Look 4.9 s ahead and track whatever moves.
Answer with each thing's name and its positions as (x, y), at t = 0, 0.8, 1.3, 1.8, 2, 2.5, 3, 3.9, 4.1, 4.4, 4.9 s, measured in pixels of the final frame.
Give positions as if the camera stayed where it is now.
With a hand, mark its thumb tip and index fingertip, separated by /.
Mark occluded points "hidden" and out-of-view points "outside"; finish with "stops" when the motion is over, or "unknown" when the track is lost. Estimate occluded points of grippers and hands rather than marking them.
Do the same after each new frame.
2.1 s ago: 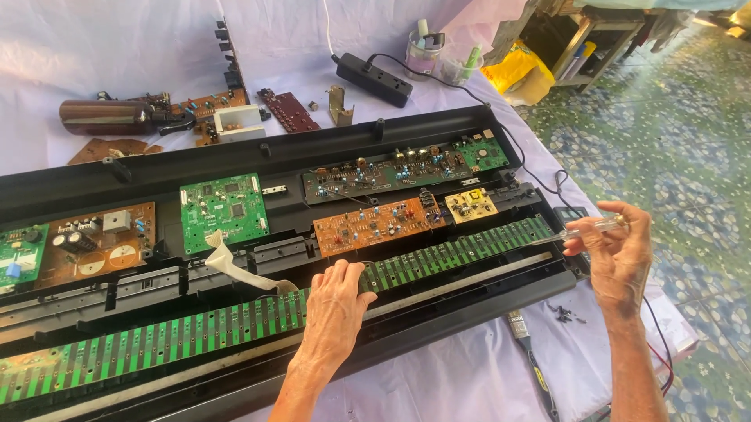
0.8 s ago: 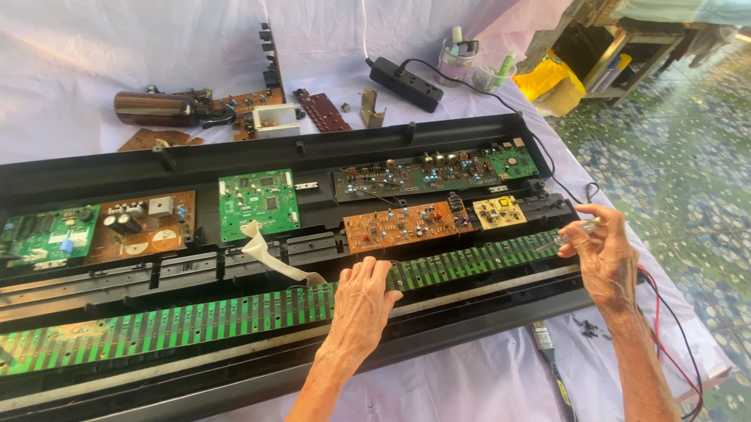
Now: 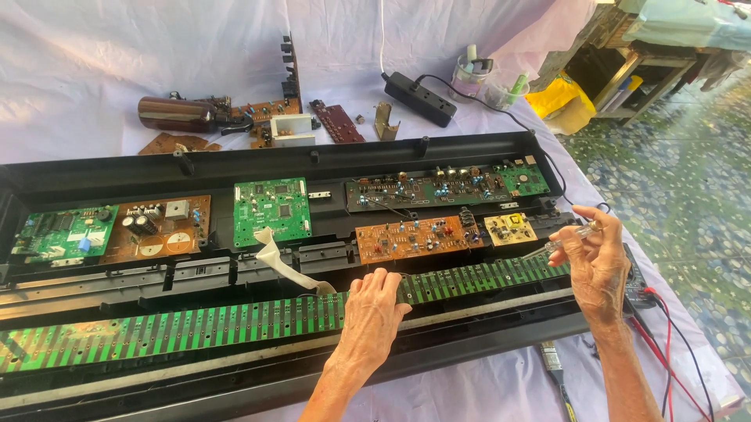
clear-handled screwdriver: (560, 243) (585, 237) (630, 245) (633, 248) (631, 245) (621, 247) (609, 236) (547, 253) (544, 255) (558, 250) (553, 254)
right hand: (565, 230)/(577, 213) (590, 224)/(605, 205) (639, 228)/(661, 209) (645, 229)/(667, 212) (643, 230)/(665, 213) (633, 228)/(653, 211) (618, 220)/(638, 204) (559, 244)/(570, 218) (547, 245)/(561, 219) (559, 238)/(577, 213) (557, 249)/(574, 221)

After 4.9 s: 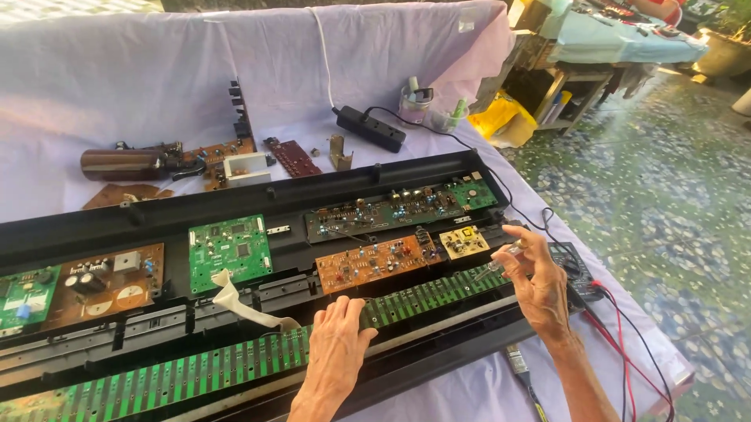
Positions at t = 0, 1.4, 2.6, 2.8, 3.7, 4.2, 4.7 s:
right hand: (499, 257)/(509, 230) (498, 259)/(504, 232) (496, 261)/(505, 228) (499, 255)/(501, 230) (491, 245)/(498, 246) (500, 246)/(488, 236) (494, 247)/(492, 237)

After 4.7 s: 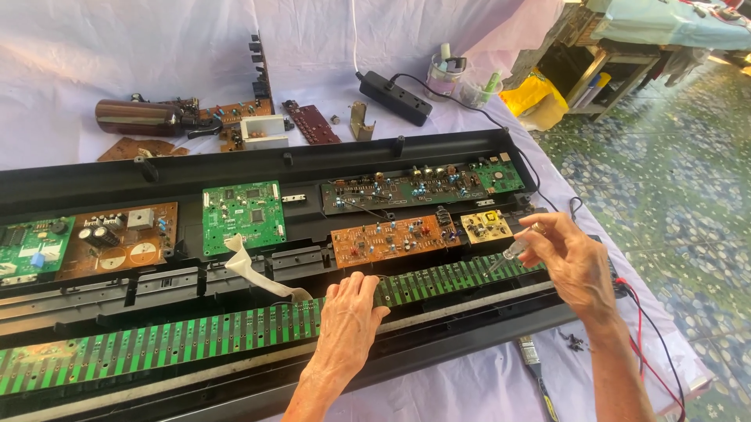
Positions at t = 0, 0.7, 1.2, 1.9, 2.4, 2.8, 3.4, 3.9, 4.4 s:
clear-handled screwdriver: (514, 250) (513, 247) (516, 249) (508, 251) (518, 251) (545, 251) (453, 276) (429, 279) (412, 280)
right hand: (525, 235)/(523, 223) (517, 231)/(524, 221) (520, 226)/(525, 224) (517, 235)/(514, 220) (528, 235)/(534, 227) (562, 239)/(569, 228) (474, 267)/(470, 252) (441, 266)/(439, 251) (422, 268)/(418, 253)

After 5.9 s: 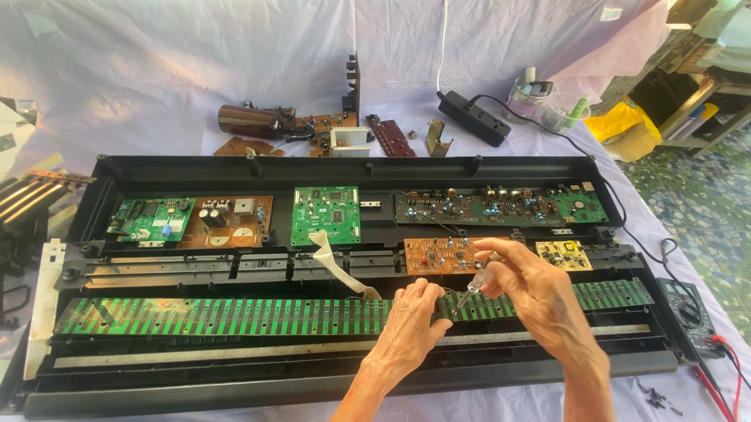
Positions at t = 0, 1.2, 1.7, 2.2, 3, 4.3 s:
right hand: (490, 267)/(475, 250) (480, 272)/(485, 263) (471, 273)/(481, 267) (472, 266)/(477, 260) (482, 259)/(464, 240) (481, 265)/(468, 249)

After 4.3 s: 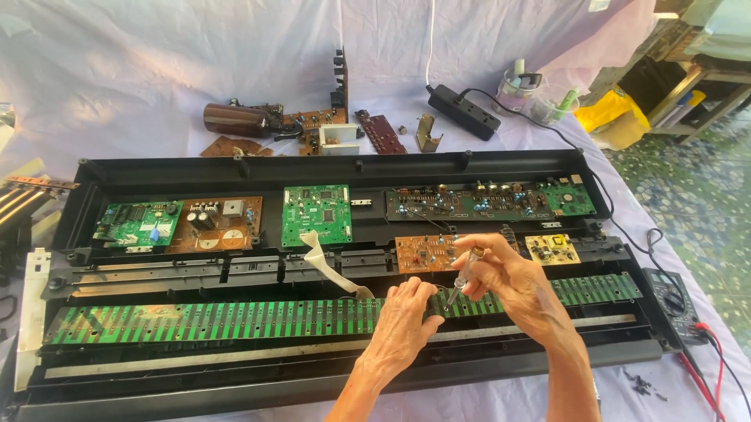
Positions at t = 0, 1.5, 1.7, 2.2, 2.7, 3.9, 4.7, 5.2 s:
clear-handled screwdriver: (462, 278) (462, 283) (463, 281) (463, 281) (485, 272) (597, 287) (595, 288) (588, 278)
right hand: (471, 263)/(458, 247) (462, 270)/(471, 264) (472, 266)/(467, 252) (463, 268)/(470, 262) (487, 255)/(495, 248) (613, 273)/(618, 259) (602, 274)/(618, 252) (600, 266)/(600, 235)

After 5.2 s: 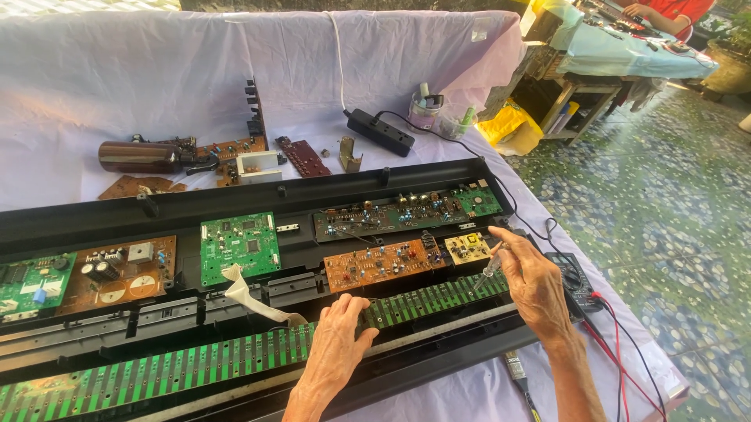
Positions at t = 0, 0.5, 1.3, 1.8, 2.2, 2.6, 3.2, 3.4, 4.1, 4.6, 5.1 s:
right hand: (498, 255)/(494, 228) (496, 253)/(495, 231) (506, 254)/(493, 242) (495, 259)/(490, 241) (491, 255)/(491, 227) (486, 253)/(493, 245) (494, 254)/(490, 232) (496, 253)/(495, 246) (490, 257)/(495, 240) (488, 255)/(487, 230) (495, 251)/(494, 240)

